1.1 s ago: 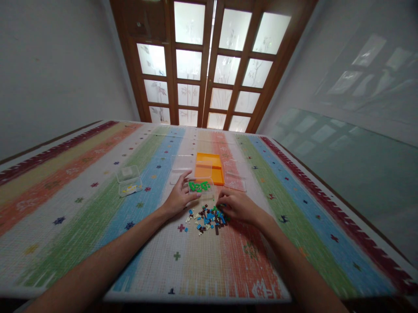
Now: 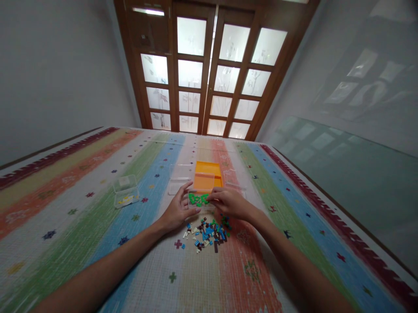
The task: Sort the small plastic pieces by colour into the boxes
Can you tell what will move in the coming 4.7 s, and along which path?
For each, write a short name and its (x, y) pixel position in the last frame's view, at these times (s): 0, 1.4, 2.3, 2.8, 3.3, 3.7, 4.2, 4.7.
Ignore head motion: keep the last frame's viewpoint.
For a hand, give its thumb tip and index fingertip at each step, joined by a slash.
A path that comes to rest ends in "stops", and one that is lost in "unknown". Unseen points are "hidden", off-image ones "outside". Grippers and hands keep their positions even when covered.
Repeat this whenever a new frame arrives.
right hand: (212, 202)/(206, 204) (229, 218)/(224, 219) (226, 219)/(220, 222) (225, 217)/(222, 221) (225, 220)/(221, 223) (227, 218)/(224, 222) (228, 215)/(223, 218) (233, 220)/(230, 221)

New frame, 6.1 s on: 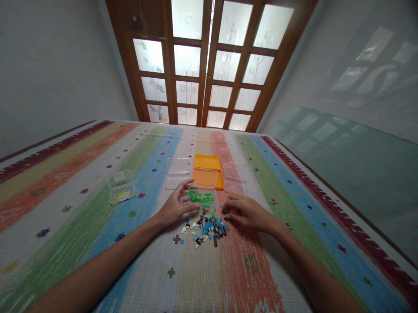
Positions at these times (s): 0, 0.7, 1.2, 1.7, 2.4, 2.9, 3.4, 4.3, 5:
small green plastic piece: (225, 211) (223, 211) (223, 210) (224, 212) (222, 207) (224, 206) (209, 194) hidden hidden
right hand: (226, 216)/(223, 214) (228, 215)/(223, 213) (228, 213)/(227, 216) (227, 213)/(226, 215) (226, 214)/(223, 215) (227, 209)/(226, 211) (213, 195)/(209, 194) (227, 195)/(223, 198) (225, 210)/(222, 216)

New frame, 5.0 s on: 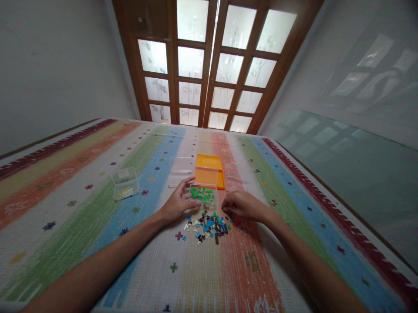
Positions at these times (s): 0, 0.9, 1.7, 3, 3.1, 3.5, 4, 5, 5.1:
right hand: (226, 209)/(224, 214) (210, 193)/(205, 194) (209, 192)/(201, 191) (216, 214)/(213, 218) (219, 214)/(213, 217) (223, 216)/(214, 216) (223, 213)/(213, 214) (221, 209)/(214, 211) (219, 211)/(216, 211)

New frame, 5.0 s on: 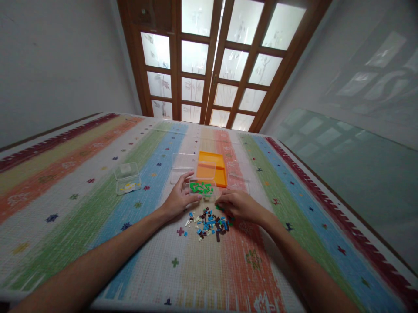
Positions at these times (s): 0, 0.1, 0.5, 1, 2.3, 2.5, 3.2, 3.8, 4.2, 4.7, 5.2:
small green plastic piece: (217, 206) (217, 207) (215, 204) (217, 202) (207, 186) hidden hidden hidden hidden hidden hidden
right hand: (223, 206)/(216, 209) (221, 208)/(217, 209) (220, 208)/(215, 210) (224, 206)/(218, 207) (211, 189)/(207, 188) (208, 188)/(203, 188) (217, 206)/(206, 206) (207, 210)/(206, 214) (215, 190)/(214, 190) (227, 199)/(225, 201) (232, 229)/(234, 232)

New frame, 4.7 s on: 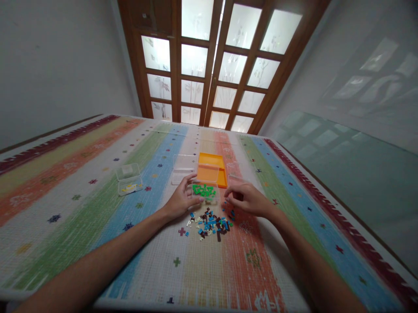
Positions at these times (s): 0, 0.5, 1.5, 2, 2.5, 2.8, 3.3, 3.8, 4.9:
right hand: (228, 199)/(225, 201) (233, 228)/(234, 232) (234, 218)/(230, 219) (233, 218)/(231, 218) (237, 216)/(235, 218) (234, 205)/(233, 208) (217, 190)/(215, 192) (221, 190)/(213, 190) (225, 225)/(223, 224)

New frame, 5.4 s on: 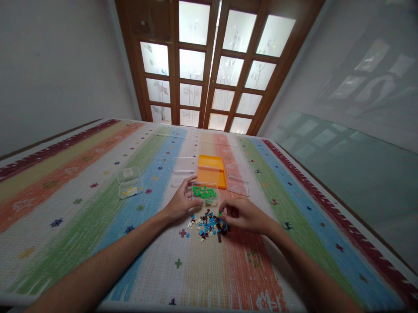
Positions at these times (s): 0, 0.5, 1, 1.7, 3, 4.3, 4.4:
small green plastic piece: (220, 214) (215, 197) hidden hidden hidden hidden hidden
right hand: (224, 217)/(219, 215) (217, 200)/(211, 199) (219, 198)/(208, 198) (220, 200)/(211, 204) (220, 199)/(209, 198) (209, 215)/(204, 196) (209, 215)/(204, 195)

